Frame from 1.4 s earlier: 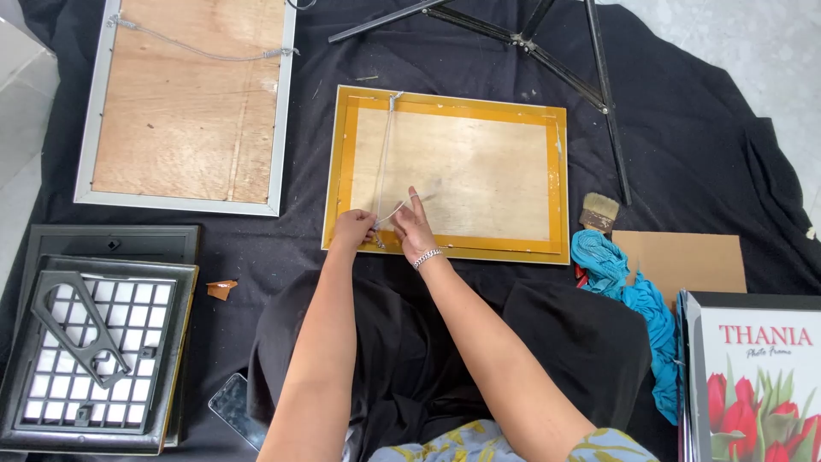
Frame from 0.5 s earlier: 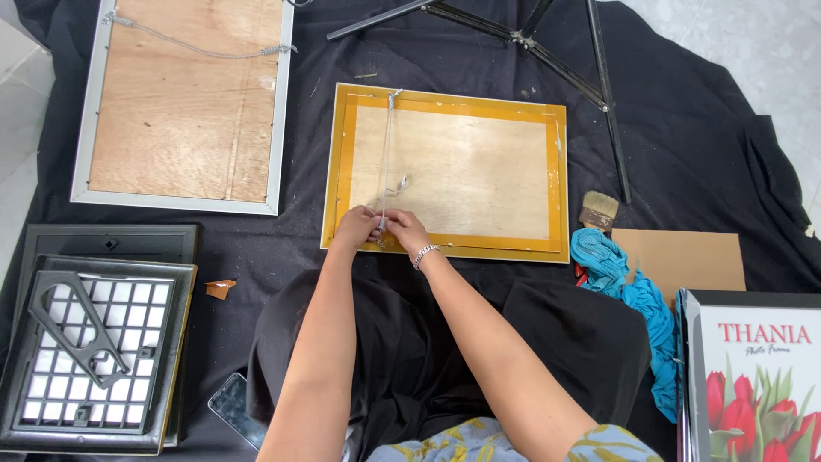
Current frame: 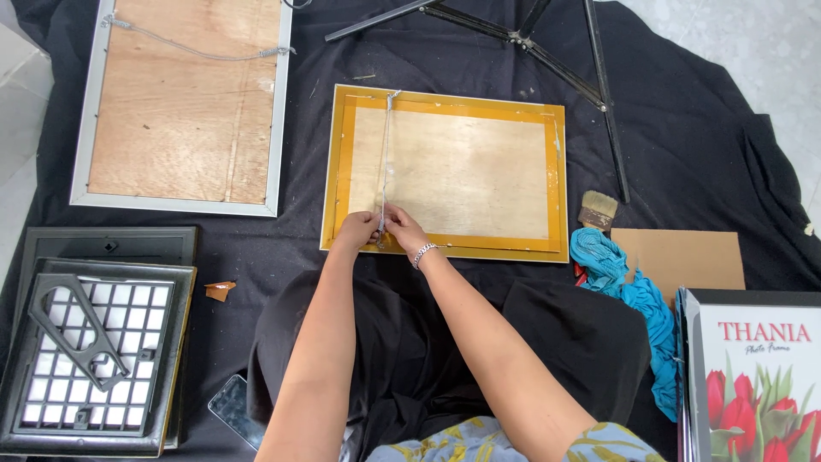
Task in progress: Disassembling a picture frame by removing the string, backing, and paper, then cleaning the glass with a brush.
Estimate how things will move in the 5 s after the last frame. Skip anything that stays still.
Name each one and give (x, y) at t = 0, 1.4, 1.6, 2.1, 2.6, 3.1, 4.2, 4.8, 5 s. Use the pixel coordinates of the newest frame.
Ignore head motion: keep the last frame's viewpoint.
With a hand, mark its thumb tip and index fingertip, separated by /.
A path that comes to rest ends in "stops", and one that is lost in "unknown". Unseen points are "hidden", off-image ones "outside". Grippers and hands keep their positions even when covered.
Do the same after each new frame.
right hand: (382, 218)/(382, 204) (396, 208)/(394, 210) (398, 204)/(400, 205) (388, 182)/(386, 176) (386, 215)/(382, 204) (386, 217)/(381, 203) (395, 203)/(401, 198) (389, 190)/(377, 171) (392, 210)/(391, 207)

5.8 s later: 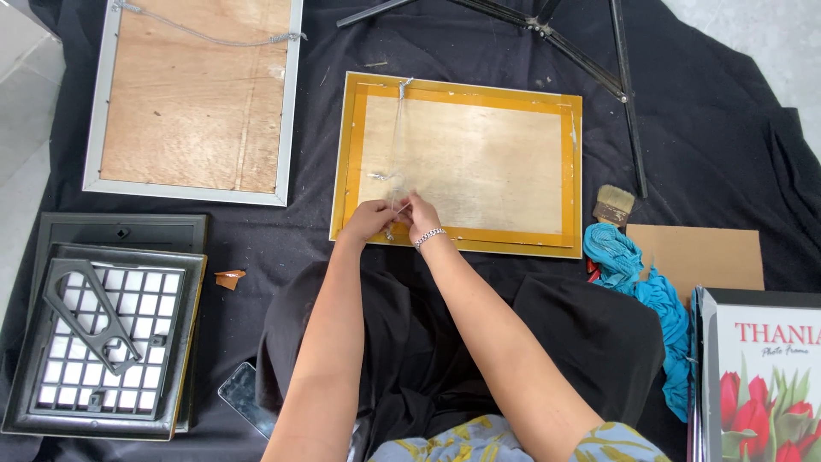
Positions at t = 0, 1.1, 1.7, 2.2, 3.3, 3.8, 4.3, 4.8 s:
grey hanging string: (394, 169) (404, 151) (397, 163) (399, 163) (404, 141) (398, 164) stops
left hand: (396, 214)/(398, 215) (394, 210)/(391, 204) (390, 212)/(383, 208) (396, 210)/(396, 208) (390, 204)/(389, 205) (392, 207)/(391, 205) (389, 211)/(380, 206) (388, 212)/(379, 204)
right hand: (413, 190)/(404, 197) (383, 163)/(386, 153) (395, 203)/(393, 200) (413, 192)/(407, 196) (382, 164)/(375, 142) (396, 203)/(396, 198) (389, 207)/(389, 205) (391, 208)/(391, 209)

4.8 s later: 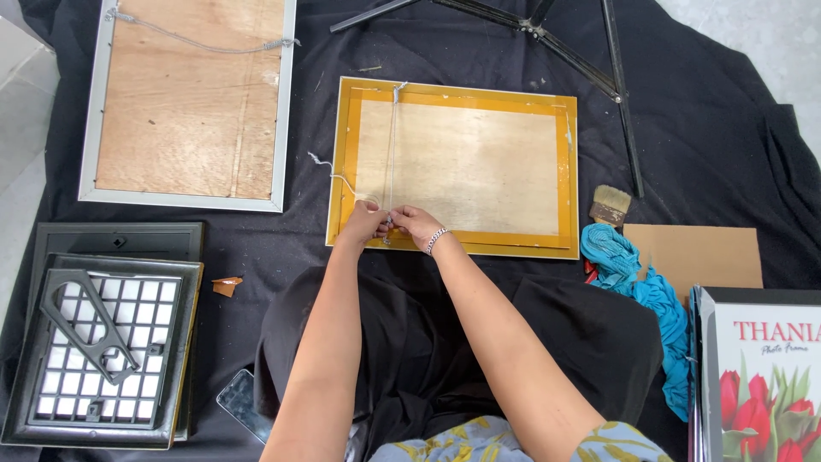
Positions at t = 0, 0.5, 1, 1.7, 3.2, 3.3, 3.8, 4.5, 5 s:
grey hanging string: (389, 169) (388, 169) (396, 169) (396, 175) (393, 170) (393, 170) (394, 170) (406, 161) (397, 155)
left hand: (384, 217)/(375, 209) (389, 218)/(389, 212) (399, 222)/(392, 213) (389, 216)/(385, 209) stops
right hand: (387, 213)/(387, 213) (400, 200)/(393, 205) (436, 161)/(427, 176) (398, 222)/(397, 216) (389, 208)/(388, 209) (388, 204)/(389, 204) (392, 207)/(390, 204) (414, 177)/(417, 177) (343, 183)/(328, 158)

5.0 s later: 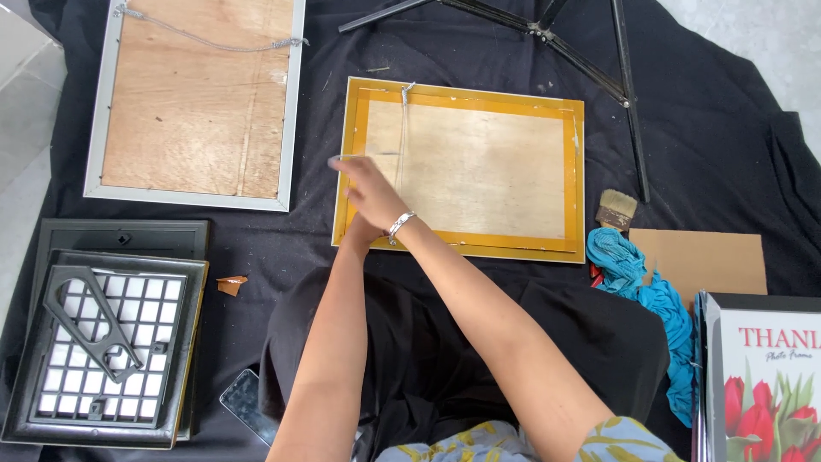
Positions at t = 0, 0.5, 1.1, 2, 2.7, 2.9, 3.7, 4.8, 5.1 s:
grey hanging string: (399, 158) (395, 174) (398, 171) (398, 172) (401, 174) (406, 167) (392, 171) stops
right hand: (345, 186)/(331, 161) (400, 182)/(401, 183) (391, 207)/(390, 209) (392, 212)/(395, 213) (445, 162)/(443, 168) (439, 133)/(440, 138) (392, 204)/(390, 200) (389, 207)/(387, 202) (389, 209)/(389, 207)

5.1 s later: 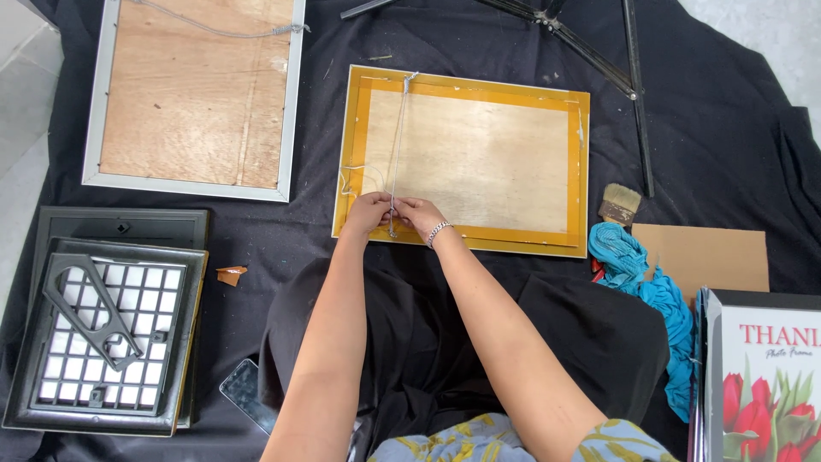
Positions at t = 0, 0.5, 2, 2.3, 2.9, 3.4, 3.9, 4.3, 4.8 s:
grey hanging string: (391, 163) (400, 164) (393, 167) (394, 166) (405, 162) (397, 162) (366, 162) (363, 154) (460, 135)
left hand: (388, 205)/(391, 199) (394, 208)/(396, 199) (390, 206)/(381, 203) (391, 208)/(387, 202) (400, 213)/(401, 204) (383, 196)/(383, 189) (347, 168)/(340, 156) (347, 169)/(341, 151) (391, 215)/(394, 220)
right hand: (392, 202)/(391, 200) (402, 207)/(399, 209) (393, 200)/(390, 202) (399, 192)/(398, 196) (427, 126)/(425, 131) (453, 132)/(473, 122) (387, 211)/(385, 208) (386, 214)/(383, 213) (522, 89)/(508, 83)

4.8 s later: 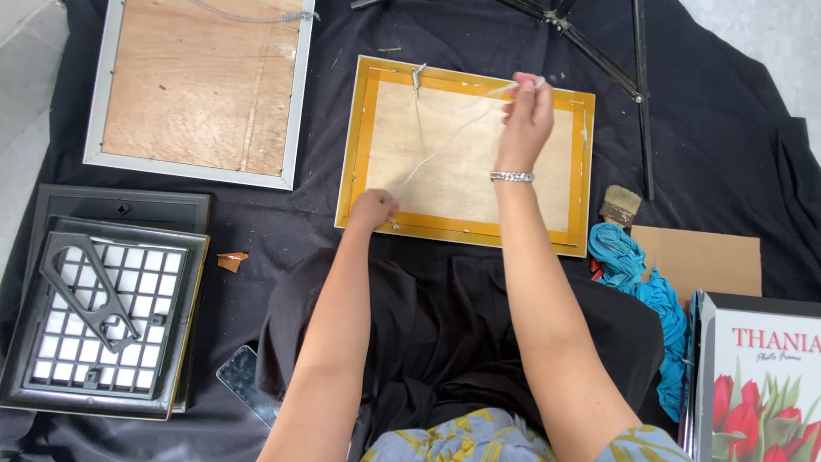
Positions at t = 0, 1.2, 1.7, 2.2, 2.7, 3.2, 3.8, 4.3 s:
yellow-edged picture frame: (470, 157) (470, 157) (470, 157) (458, 158) (459, 151) (441, 147) (448, 142) (479, 152)
grey hanging string: (464, 126) (458, 152) stops
left hand: (391, 204)/(394, 210) (366, 142)/(342, 123) (369, 131)/(349, 114) (343, 167)/(321, 161) (348, 176)/(330, 178) (333, 183)/(321, 192) (336, 181)/(324, 190) (393, 195)/(376, 189)
right hand: (531, 82)/(516, 75) (522, 175)/(513, 171) (540, 187)/(535, 189) (561, 197)/(565, 200) (560, 198)/(575, 203) (556, 183)/(572, 167) (535, 191)/(557, 172) (539, 197)/(528, 214)

